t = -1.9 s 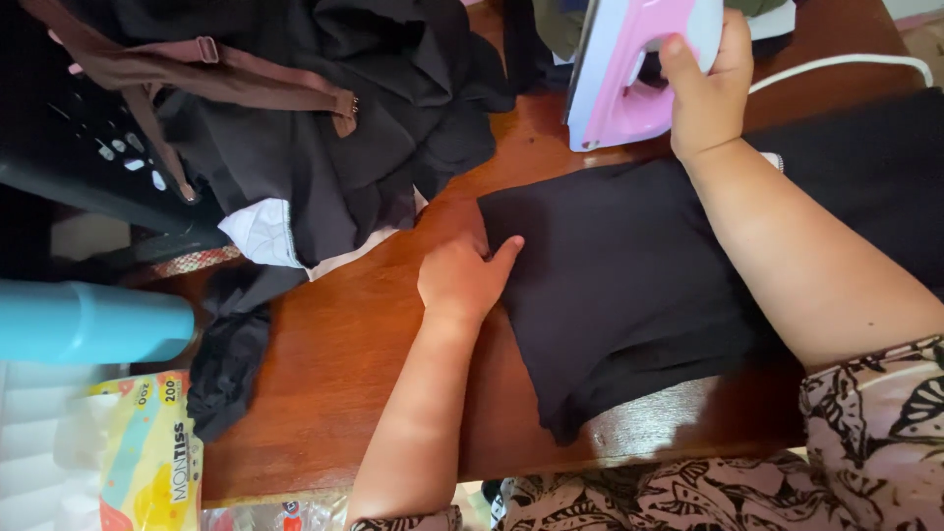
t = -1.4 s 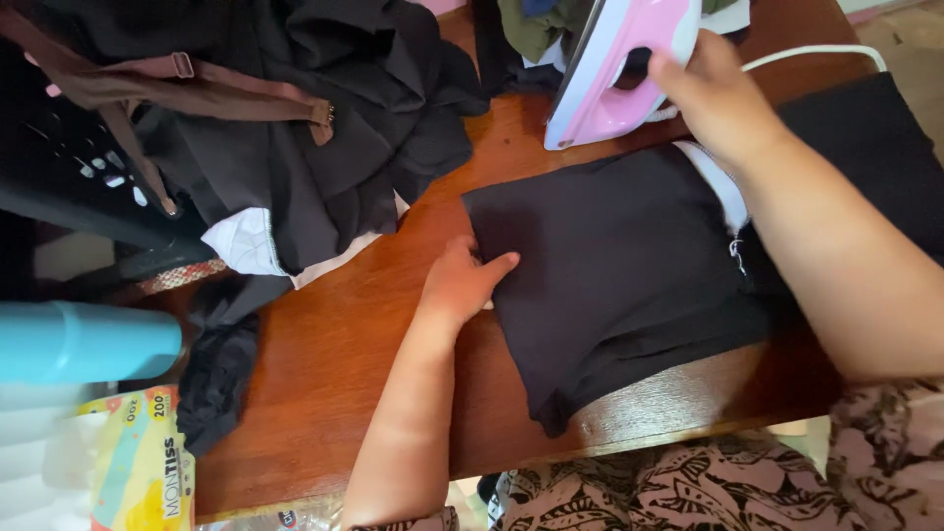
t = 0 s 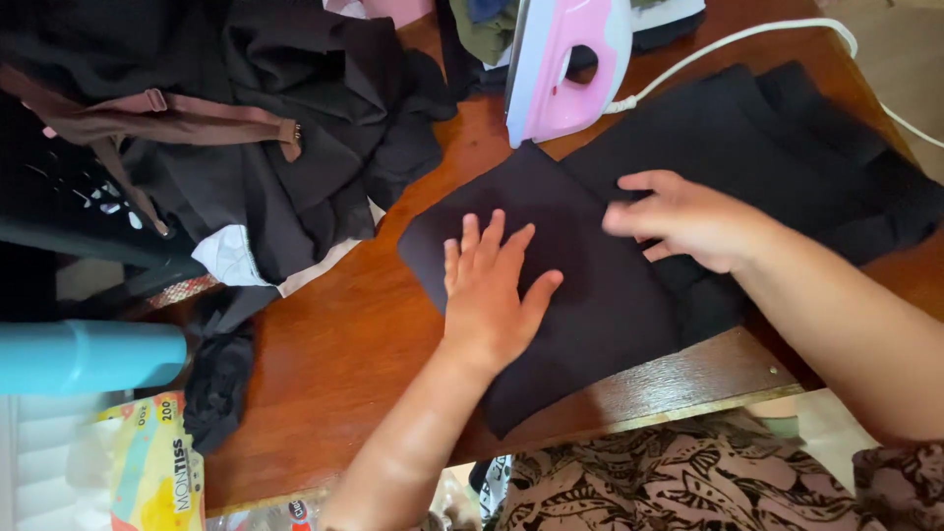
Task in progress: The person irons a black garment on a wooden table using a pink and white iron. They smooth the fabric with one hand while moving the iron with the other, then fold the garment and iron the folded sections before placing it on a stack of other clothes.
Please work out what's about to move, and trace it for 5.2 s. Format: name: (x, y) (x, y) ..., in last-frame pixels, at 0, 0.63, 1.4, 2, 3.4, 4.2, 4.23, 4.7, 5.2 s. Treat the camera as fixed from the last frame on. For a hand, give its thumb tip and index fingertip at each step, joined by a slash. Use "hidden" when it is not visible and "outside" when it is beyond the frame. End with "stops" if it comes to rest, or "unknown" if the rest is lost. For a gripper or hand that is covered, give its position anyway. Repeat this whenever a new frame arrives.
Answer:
pink and white iron: (563, 59) (563, 59) (598, 67) (532, 214) (570, 300) (567, 299) (557, 298) (581, 326) (562, 298)
black garment: (642, 258) (641, 259) (624, 269) (622, 283) (620, 250) stops
left hand: (555, 273)/(527, 229) (583, 298)/(555, 243) (439, 227)/(443, 230) stops
right hand: (617, 214)/(623, 182) (613, 158)/(606, 87) (644, 55)/(650, 37) (537, 211)/(557, 174) (599, 302)/(592, 268) (600, 293)/(579, 261) (600, 284)/(572, 255) (627, 348)/(608, 304) (617, 301)/(601, 265)

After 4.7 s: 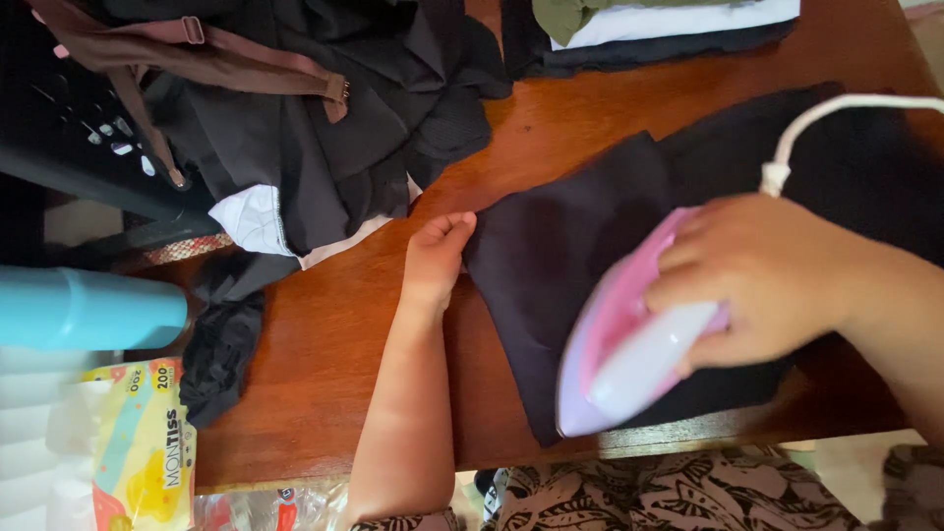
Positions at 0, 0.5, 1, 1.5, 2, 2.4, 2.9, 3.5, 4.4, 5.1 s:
pink and white iron: (637, 336) (618, 303) (641, 226) (633, 25) (650, 37) (655, 46) (653, 48) (653, 48) (653, 48) (754, 17)
black garment: (664, 258) (666, 262) (662, 287) (671, 277) (676, 277) (658, 276) (639, 307) (748, 268) (737, 261) (706, 267)
left hand: (471, 215)/(479, 221) (471, 216)/(479, 220) (467, 213)/(477, 215) (482, 223)/(450, 210) (532, 288)/(459, 223) (487, 290)/(450, 232) (504, 292)/(429, 179) (652, 224)/(631, 171) (705, 372)/(677, 271) (698, 379)/(737, 354)
right hand: (674, 363)/(658, 314) (669, 313)/(655, 273) (666, 230)/(700, 200) (654, 35)/outside (677, 53)/(694, 18) (678, 64)/(688, 43) (638, 287)/(598, 240) (774, 243)/(737, 246) (731, 167)/(759, 98) (796, 27)/outside

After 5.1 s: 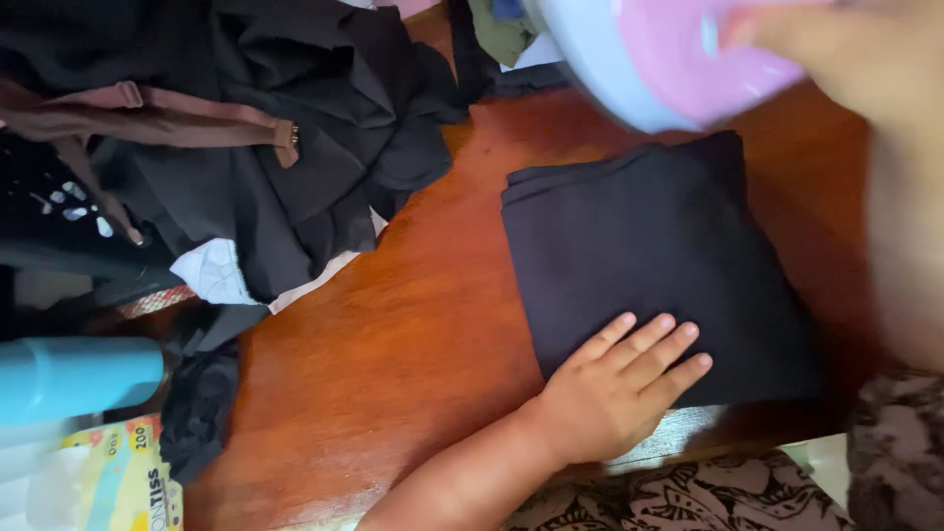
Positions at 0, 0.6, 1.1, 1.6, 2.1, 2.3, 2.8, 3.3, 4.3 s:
pink and white iron: (679, 37) (628, 198) (627, 238) (644, 261) (652, 272) (692, 324) (672, 322) (674, 306) (713, 247)
left hand: (670, 390)/(705, 363) (664, 393)/(707, 366) (661, 395)/(705, 369) (529, 327)/(551, 321) (535, 260)/(542, 236) (538, 261)/(543, 237) (530, 257)/(540, 236) (528, 260)/(538, 235) (531, 264)/(542, 243)
right hand: (727, 38)/outside (617, 196)/(645, 140) (623, 233)/(629, 185) (637, 260)/(648, 218) (642, 289)/(670, 229) (682, 385)/(673, 325) (649, 359)/(641, 309) (676, 323)/(649, 274) (712, 249)/(717, 184)

